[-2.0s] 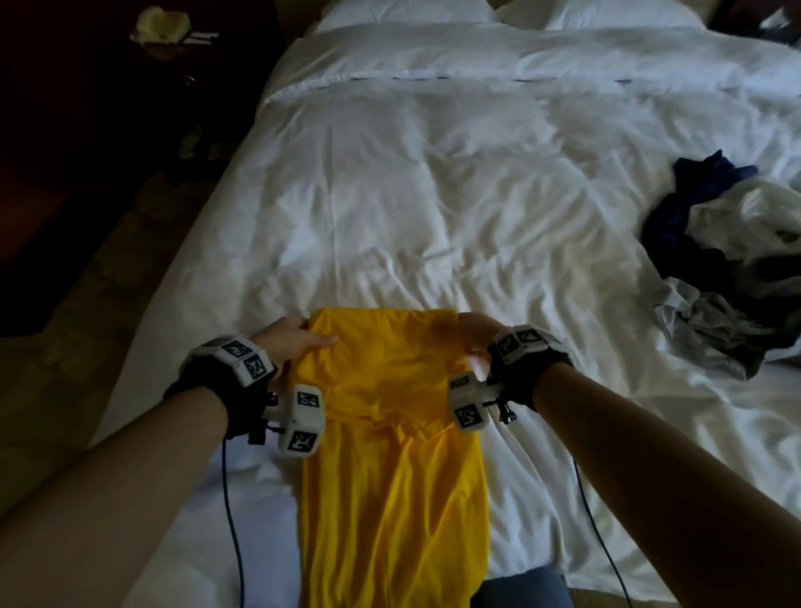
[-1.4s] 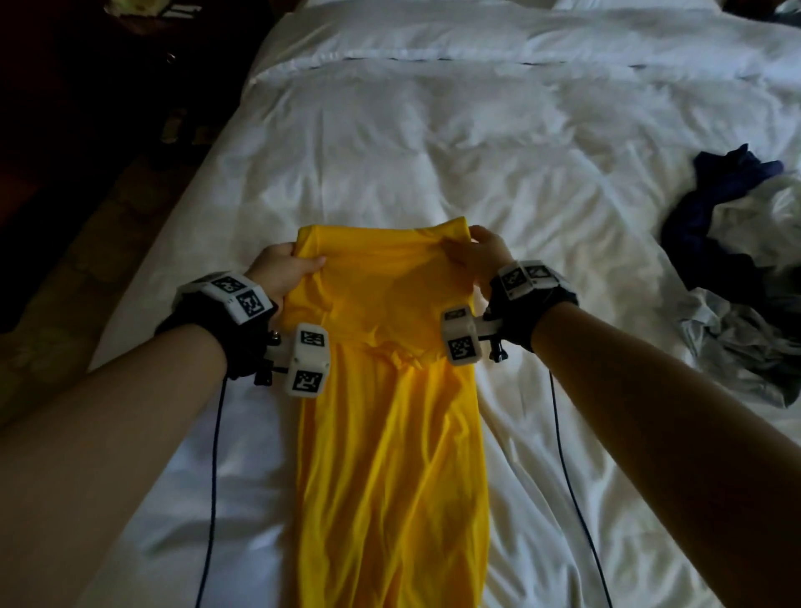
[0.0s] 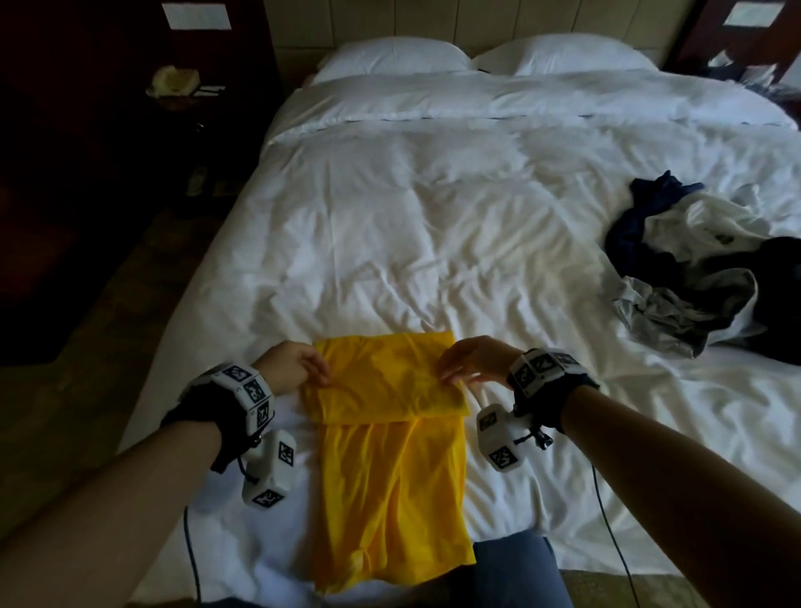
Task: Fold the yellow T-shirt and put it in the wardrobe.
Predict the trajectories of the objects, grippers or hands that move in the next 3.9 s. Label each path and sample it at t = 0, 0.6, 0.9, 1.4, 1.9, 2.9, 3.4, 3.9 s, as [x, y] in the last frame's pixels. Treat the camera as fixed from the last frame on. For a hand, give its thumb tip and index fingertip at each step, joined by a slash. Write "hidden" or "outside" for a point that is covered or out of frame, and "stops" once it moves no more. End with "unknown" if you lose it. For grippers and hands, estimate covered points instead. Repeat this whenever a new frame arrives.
yellow T-shirt: [390, 454] [392, 460] [392, 460] [391, 449] [389, 367] [393, 413] stops
left hand: [301, 375]/[325, 377] [376, 404]/[368, 345] [367, 365]/[344, 330] [340, 356]/[339, 341] [331, 292]/[331, 282] [350, 415]/[353, 407] [349, 355]/[341, 358] [323, 354]/[315, 369]
right hand: [454, 376]/[439, 367] [403, 395]/[406, 342] [423, 351]/[421, 330] [430, 333]/[425, 326] [445, 275]/[430, 264] [437, 398]/[442, 388] [441, 345]/[450, 354] [456, 340]/[462, 364]

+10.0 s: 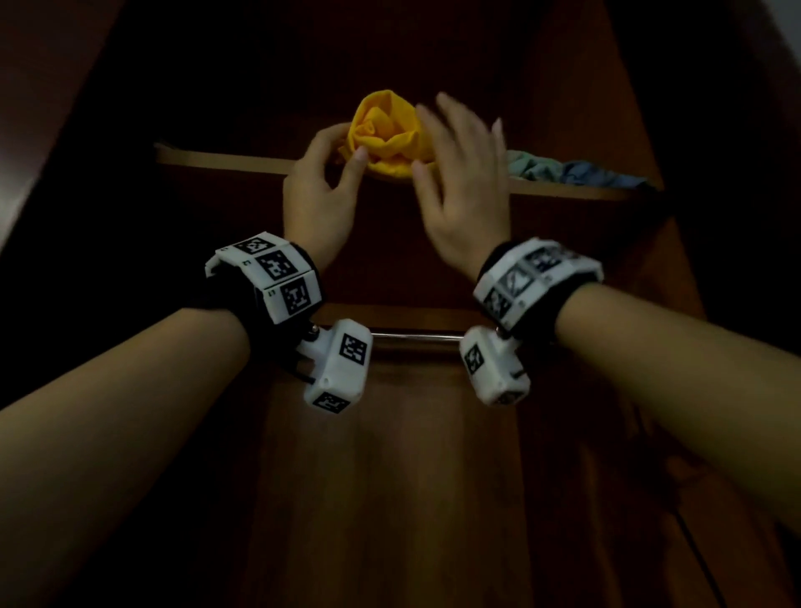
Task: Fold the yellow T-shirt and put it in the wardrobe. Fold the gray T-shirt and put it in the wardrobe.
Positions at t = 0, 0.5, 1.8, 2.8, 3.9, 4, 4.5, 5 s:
yellow T-shirt: [388, 134] [368, 136] [415, 145] hidden hidden hidden hidden hidden
left hand: [360, 145]/[351, 125] [353, 148]/[330, 101] [460, 211]/[433, 187] unknown
right hand: [416, 159]/[422, 110] [379, 170]/[391, 128] [528, 195]/[528, 180] unknown

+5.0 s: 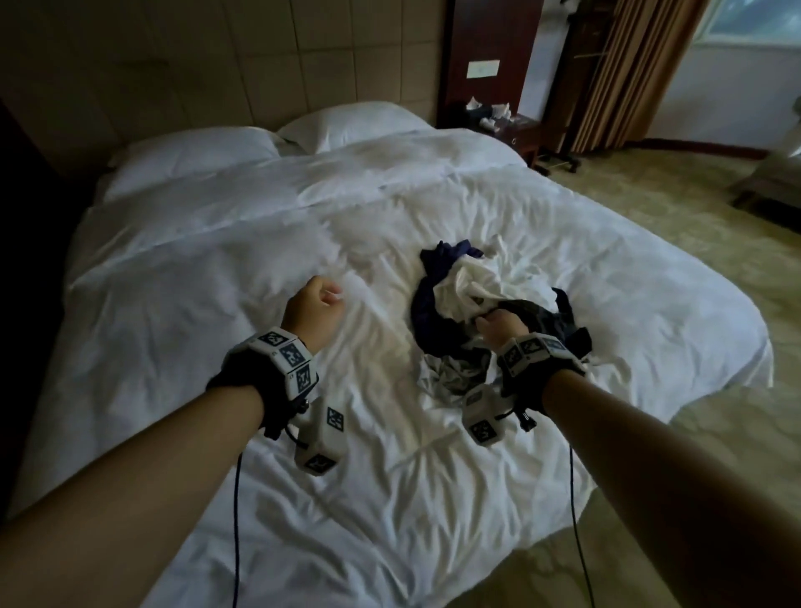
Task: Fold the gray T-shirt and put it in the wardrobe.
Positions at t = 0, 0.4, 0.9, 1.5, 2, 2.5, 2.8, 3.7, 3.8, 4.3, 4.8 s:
gray printed T-shirt: [451, 376] [451, 376] [446, 379] [403, 386] [305, 525] outside [118, 562] outside outside [247, 519] [274, 474]
left hand: [336, 298]/[339, 293] [344, 383]/[344, 376] [321, 402]/[323, 396] [278, 383]/[276, 380] [279, 424]/[267, 376] [52, 468]/[46, 485] outside unknown
right hand: [477, 320]/[480, 333] [459, 387]/[464, 393] [420, 394]/[434, 404] [388, 349]/[392, 357] [244, 380]/[255, 399] [185, 371]/[132, 397] [198, 255]/[167, 230] unknown

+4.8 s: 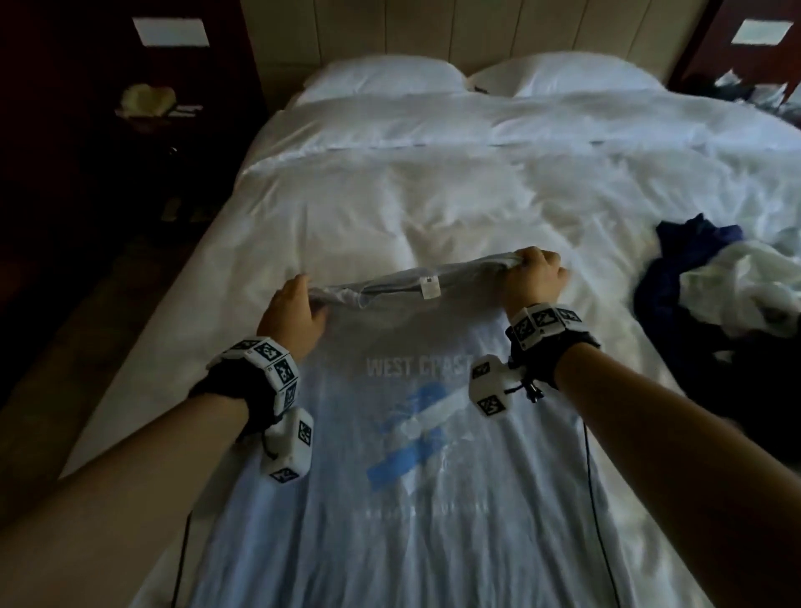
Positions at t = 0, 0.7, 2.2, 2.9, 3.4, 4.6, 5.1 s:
gray printed T-shirt: [413, 451] [400, 476] [400, 497] [400, 498] [403, 504] [405, 492] [402, 488]
left hand: [324, 308]/[309, 280] [268, 340]/[264, 338] [228, 350]/[242, 371] [172, 382]/[167, 386] [363, 347]/[333, 321] [497, 413]/[461, 364] [495, 412]/[459, 364]
right hand: [523, 267]/[514, 256] [447, 304]/[457, 296] [366, 360]/[377, 347] [362, 360]/[374, 347] [498, 334]/[494, 342] [561, 362]/[564, 361] [615, 361]/[616, 365]

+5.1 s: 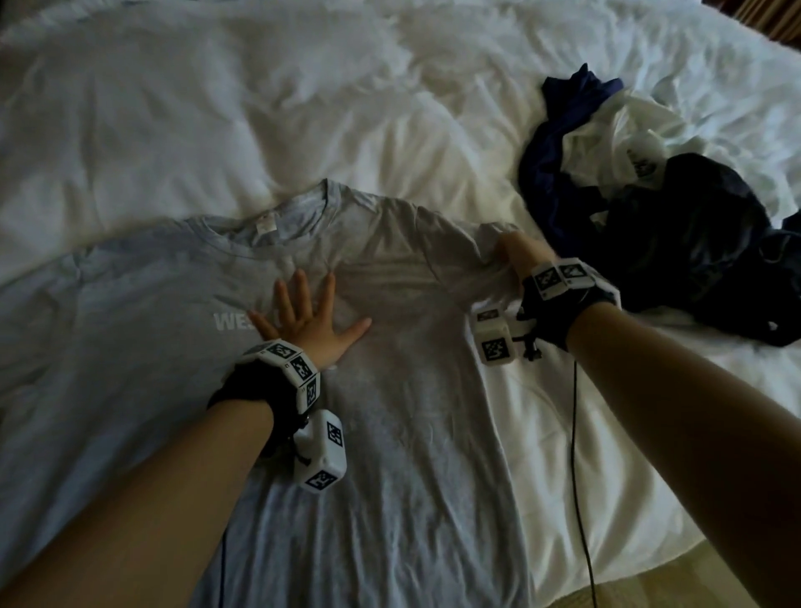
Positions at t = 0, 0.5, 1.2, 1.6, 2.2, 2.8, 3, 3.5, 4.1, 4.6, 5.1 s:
gray printed T-shirt: [288, 420] [289, 421] [281, 458] [281, 458] [302, 444] [313, 436] [313, 437] [301, 428] [301, 428] [300, 422] [275, 448]
left hand: [373, 319]/[330, 274] [373, 320]/[330, 273] [116, 336]/[64, 317] outside [70, 366]/[8, 346] [74, 365]/[12, 347] [75, 364]/[11, 345] [45, 371]/outside [244, 339]/[214, 329] [252, 345]/[243, 325] [113, 347]/[77, 321]
right hand: [495, 241]/[500, 246] [505, 247]/[521, 258] [364, 258]/[387, 238] [246, 290]/[276, 285] [193, 214]/[214, 200] [200, 228]/[193, 201] [181, 225]/[196, 200] [287, 278]/[318, 263] [484, 308]/[498, 330] [480, 254]/[474, 288] [337, 215]/[328, 231]

